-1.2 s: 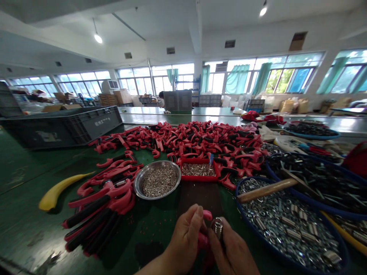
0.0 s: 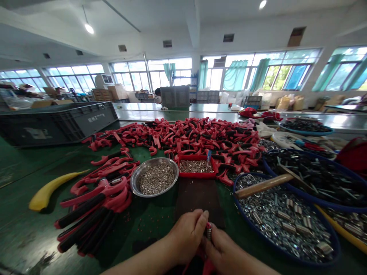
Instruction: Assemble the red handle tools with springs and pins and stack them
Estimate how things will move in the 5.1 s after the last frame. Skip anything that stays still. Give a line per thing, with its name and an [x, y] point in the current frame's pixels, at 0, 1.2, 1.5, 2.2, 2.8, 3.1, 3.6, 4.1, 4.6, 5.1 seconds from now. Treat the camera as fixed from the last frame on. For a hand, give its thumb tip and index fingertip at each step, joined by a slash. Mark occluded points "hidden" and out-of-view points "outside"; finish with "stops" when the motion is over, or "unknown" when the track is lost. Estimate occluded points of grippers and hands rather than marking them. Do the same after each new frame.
red hand gripper with spring: [206, 243] [198, 205] [198, 205] [198, 205] [200, 205] stops
left hand: [207, 210]/[208, 223] [190, 167]/[188, 166] [191, 169]/[189, 165] [187, 167]/[186, 164] [202, 195]/[200, 193] [200, 194]/[198, 194] [201, 198]/[199, 198] [211, 238]/[203, 198] [206, 233]/[202, 189] [210, 234]/[203, 192]
right hand: [199, 233]/[194, 232] [196, 165]/[197, 162] [198, 167]/[200, 165] [204, 170]/[204, 167] [213, 193]/[213, 196] [214, 194]/[214, 197] [215, 194]/[215, 197] [216, 198]/[214, 201] [231, 217]/[211, 199] [215, 215]/[199, 200]

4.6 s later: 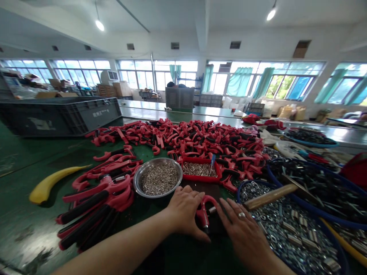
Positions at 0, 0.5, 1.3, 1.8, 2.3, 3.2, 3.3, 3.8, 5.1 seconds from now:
wooden-handled hammer: [272, 196] [272, 196] [282, 195] [284, 208] [286, 221] [263, 202] stops
small blue screwdriver: [213, 162] [213, 162] [213, 162] [213, 162] [213, 162] [213, 162] [213, 162] [209, 156] [216, 192]
left hand: [211, 240]/[207, 193] [215, 242]/[207, 196] [218, 246]/[210, 198] [214, 252]/[209, 198] [194, 225]/[211, 207] [194, 198]/[196, 191] [199, 200]/[198, 186] [196, 204]/[196, 189] [196, 201]/[193, 186]
right hand: [236, 225]/[216, 205] [220, 221]/[203, 204] [261, 191]/[259, 197] unknown

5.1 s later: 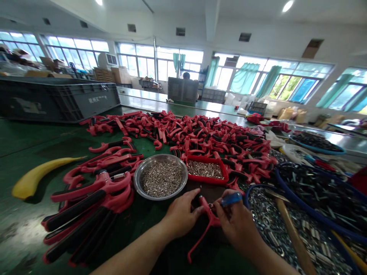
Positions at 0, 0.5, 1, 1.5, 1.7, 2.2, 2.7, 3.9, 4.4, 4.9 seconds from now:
small blue screwdriver: [229, 200] [230, 195] [222, 160] [215, 160] stops
left hand: [204, 207]/[199, 189] [199, 204]/[199, 188] [172, 186]/[171, 183] [165, 181]/[168, 181] [168, 179]/[169, 179] [169, 180]/[168, 181] [169, 181]/[167, 184] [201, 205]/[198, 208] [200, 204]/[197, 207] [204, 206]/[199, 209]
right hand: [217, 201]/[222, 195] [216, 203]/[222, 198] [218, 163]/[221, 164] unknown

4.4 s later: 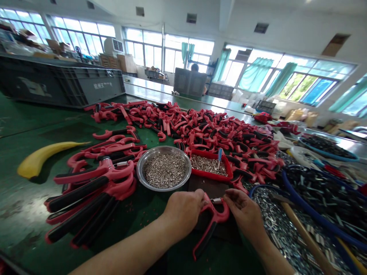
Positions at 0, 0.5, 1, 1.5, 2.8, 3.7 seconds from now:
red hand gripper with spring: [214, 214] [214, 215] [216, 217] [218, 221] [210, 211] [214, 212]
left hand: [204, 199]/[200, 202] [207, 202]/[202, 204] [225, 202]/[218, 213] [230, 193]/[221, 209] [208, 201]/[210, 201] [214, 205]/[225, 196]
right hand: [225, 195]/[225, 191] [228, 201]/[222, 200] [232, 201]/[225, 193] [223, 204]/[218, 205] [227, 225]/[212, 205] [225, 229]/[215, 207]

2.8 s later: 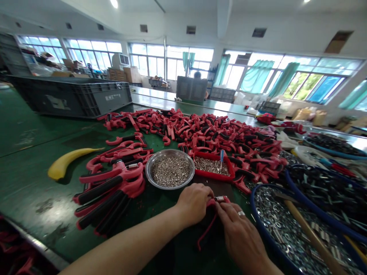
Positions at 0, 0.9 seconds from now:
left hand: [210, 197]/[213, 199] [216, 202]/[227, 193]

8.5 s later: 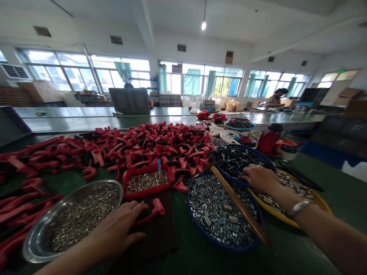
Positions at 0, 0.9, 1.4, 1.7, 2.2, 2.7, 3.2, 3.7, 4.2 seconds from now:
red and black gripper handle: [150, 213] [205, 186] [226, 202] [225, 199] [210, 198] [183, 220] [161, 251] [148, 261] [147, 273]
metal coil spring: hidden hidden [239, 220] [246, 215] [232, 204] [201, 217] [173, 220] [160, 222] [172, 226]
left hand: [145, 231]/[149, 211] [207, 192]/[203, 195] [224, 207]/[220, 205] [231, 209]/[221, 204] [226, 203]/[219, 202] [200, 223]/[194, 217] [162, 220]/[171, 235] [158, 229]/[159, 251] [159, 236]/[157, 269]
right hand: [244, 175]/[246, 178] [242, 205]/[235, 206] [257, 216]/[249, 214] [257, 218]/[250, 210] [236, 201]/[230, 198] [204, 214]/[202, 214] [172, 222]/[167, 221] [154, 229]/[151, 229] [165, 227]/[167, 225]

